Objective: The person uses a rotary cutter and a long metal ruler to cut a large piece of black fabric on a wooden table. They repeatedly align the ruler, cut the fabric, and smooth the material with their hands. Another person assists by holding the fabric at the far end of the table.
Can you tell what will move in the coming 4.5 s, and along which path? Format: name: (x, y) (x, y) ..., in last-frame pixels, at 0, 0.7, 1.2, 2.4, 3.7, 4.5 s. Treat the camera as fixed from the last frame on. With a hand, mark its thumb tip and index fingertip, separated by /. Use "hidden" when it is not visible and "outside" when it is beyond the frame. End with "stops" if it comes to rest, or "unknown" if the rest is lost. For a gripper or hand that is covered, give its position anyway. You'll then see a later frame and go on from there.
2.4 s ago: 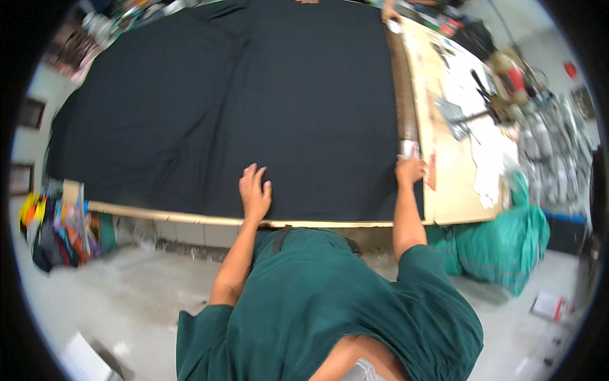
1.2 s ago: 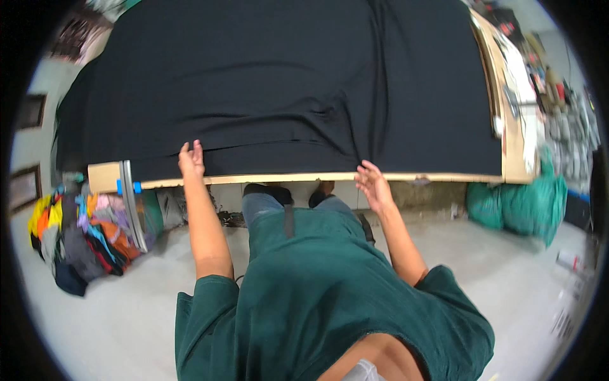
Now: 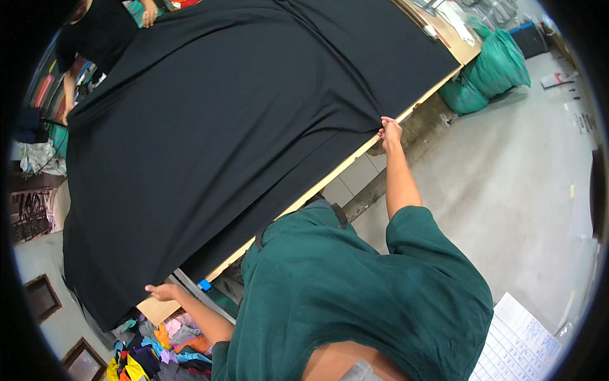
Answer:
large black fabric: (228, 124) (223, 133) (206, 158) (207, 161) (218, 135) (218, 135)
left hand: (145, 285)/(155, 282) (168, 294)/(179, 296) (169, 291)/(177, 293) (166, 267)/(158, 267) (237, 200)/(219, 196) (245, 198)/(225, 194)
right hand: (384, 122)/(382, 117) (356, 139)/(356, 134) (337, 163)/(335, 159) (325, 171)/(325, 167) (338, 121)/(341, 104) (348, 123)/(348, 109)

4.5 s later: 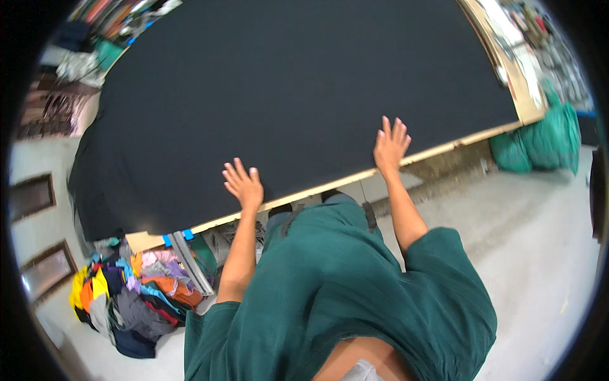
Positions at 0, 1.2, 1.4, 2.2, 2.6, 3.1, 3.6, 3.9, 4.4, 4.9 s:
rotary cutter with blue handle: hidden hidden hidden hidden hidden hidden hidden (96, 90) (96, 90) (154, 261)
left hand: (253, 169)/(236, 159) (174, 215)/(162, 212) (181, 205)/(171, 197) (208, 194)/(199, 182) (207, 193)/(198, 182) (207, 193)/(198, 182) (206, 193)/(197, 183) (184, 192)/(178, 184) (146, 200)/(150, 195) (188, 280)/(192, 274)
right hand: (381, 133)/(387, 118) (323, 187)/(326, 187) (322, 191)/(322, 191) (320, 201)/(322, 197) (320, 197)/(324, 194) (319, 206)/(320, 202) (314, 197)/(320, 197) (313, 193)/(318, 194) (314, 180)/(318, 182) (308, 168)/(311, 171)

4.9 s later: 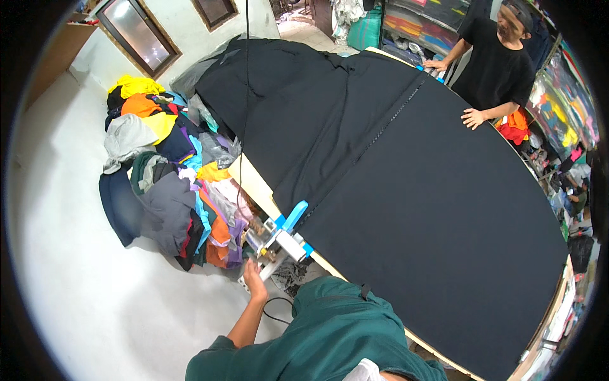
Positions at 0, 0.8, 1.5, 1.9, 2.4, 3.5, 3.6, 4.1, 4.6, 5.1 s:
large black fabric: (381, 162) (381, 162) (381, 162) (381, 162) (381, 162) (381, 162) (381, 162) (295, 120) (311, 108) (322, 116)
long metal ruler rail: (269, 262) (269, 262) (281, 246) (280, 248) (281, 247) (336, 184) (338, 186) (299, 251) stops
rotary cutter with blue handle: (276, 238) (414, 88) hidden hidden hidden hidden hidden hidden hidden hidden
left hand: (249, 262)/(252, 258) (448, 192)/(454, 180) (264, 247)/(262, 253) (262, 248)/(263, 259) (262, 247)/(264, 258) (253, 244)/(253, 249) (257, 237)/(256, 236) (283, 189)/(262, 193) (289, 182)/(291, 181) (282, 152)/(283, 157)
right hand: (399, 303)/(395, 305) (397, 327)/(393, 326) (378, 245)/(389, 234) (316, 231)/(331, 213) (316, 232)/(332, 212) (344, 243)/(347, 230) (367, 257)/(370, 245) (420, 332)/(425, 326) (369, 346)/(366, 346) (392, 325)/(390, 323)

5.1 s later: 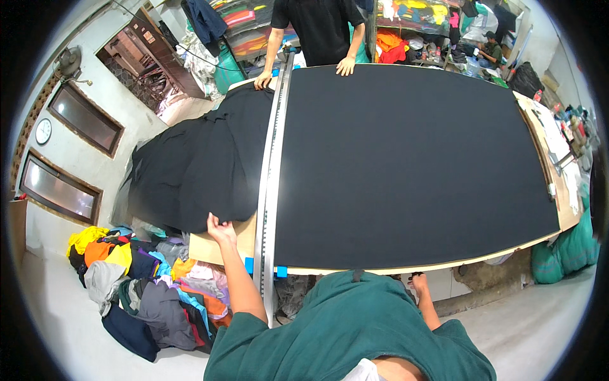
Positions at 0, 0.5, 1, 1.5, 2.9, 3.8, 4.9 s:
large black fabric: (209, 167) (264, 129) (443, 122) (488, 153) (563, 176) (581, 176) (579, 159)
left hand: (208, 213)/(212, 217) (178, 204)/(185, 202) (475, 175)/(467, 195) (542, 196)/(538, 203) (554, 209)/(550, 218) (541, 207)/(540, 216) (538, 200)/(537, 209)
right hand: (413, 275)/(410, 275) (431, 292)/(428, 292) (484, 273)/(482, 273) (471, 302)/(468, 300) (544, 202)/(546, 197) (541, 195)/(547, 192) (541, 188)/(546, 185)

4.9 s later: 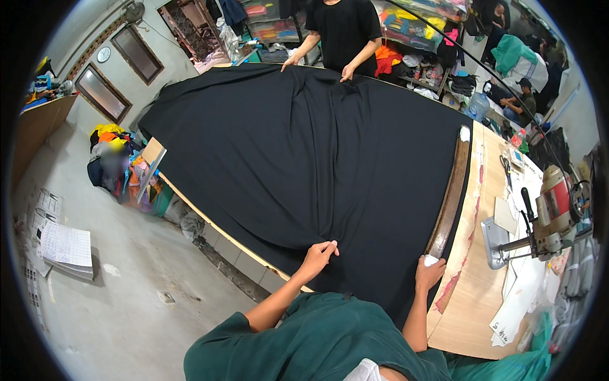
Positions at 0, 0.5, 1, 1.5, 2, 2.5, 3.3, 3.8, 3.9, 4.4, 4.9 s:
large black fabric: (271, 157) (269, 159) (267, 161) (282, 140) (292, 161) (309, 170) (325, 193) (313, 188) (317, 190) (333, 180) (350, 210)
long brown weight bar with white ends: (454, 195) (453, 196) (453, 197) (451, 197) (448, 208) (454, 206) (483, 238) stops
left hand: (336, 242)/(335, 256) (333, 245)/(333, 258) (333, 246)/(333, 259) (324, 240)/(328, 254) (330, 247)/(341, 255) (323, 254)/(333, 260) (391, 299)/(397, 307) (363, 258)/(359, 240) (334, 230)/(324, 212) (287, 191)/(289, 182) (245, 213)/(246, 202)
right hand: (425, 257)/(440, 260) (424, 257)/(439, 261) (425, 257)/(443, 255) (424, 256)/(443, 255) (382, 259)/(387, 252) (422, 265)/(440, 267) (404, 284)/(381, 301) (447, 285)/(447, 268) (467, 301)/(470, 284) (467, 298)/(464, 289) (469, 314)/(470, 302)

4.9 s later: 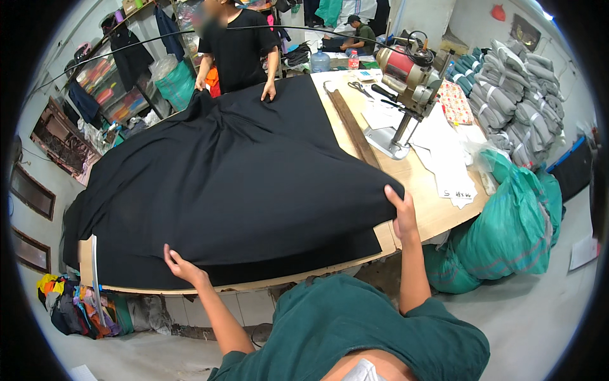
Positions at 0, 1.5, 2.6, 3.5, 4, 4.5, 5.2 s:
large black fabric: (228, 186) (223, 185) (239, 196) (234, 214) (236, 215) (234, 209) (225, 191)
left hand: (170, 251)/(167, 244) (189, 273)/(196, 274) (195, 278)/(200, 276) (197, 282)/(206, 283) stops
right hand: (388, 188)/(383, 181) (363, 219)/(367, 214) (374, 240)/(375, 242) (381, 241)/(382, 246) (384, 241)/(386, 246) (380, 241)/(386, 238) (312, 183)/(314, 170)

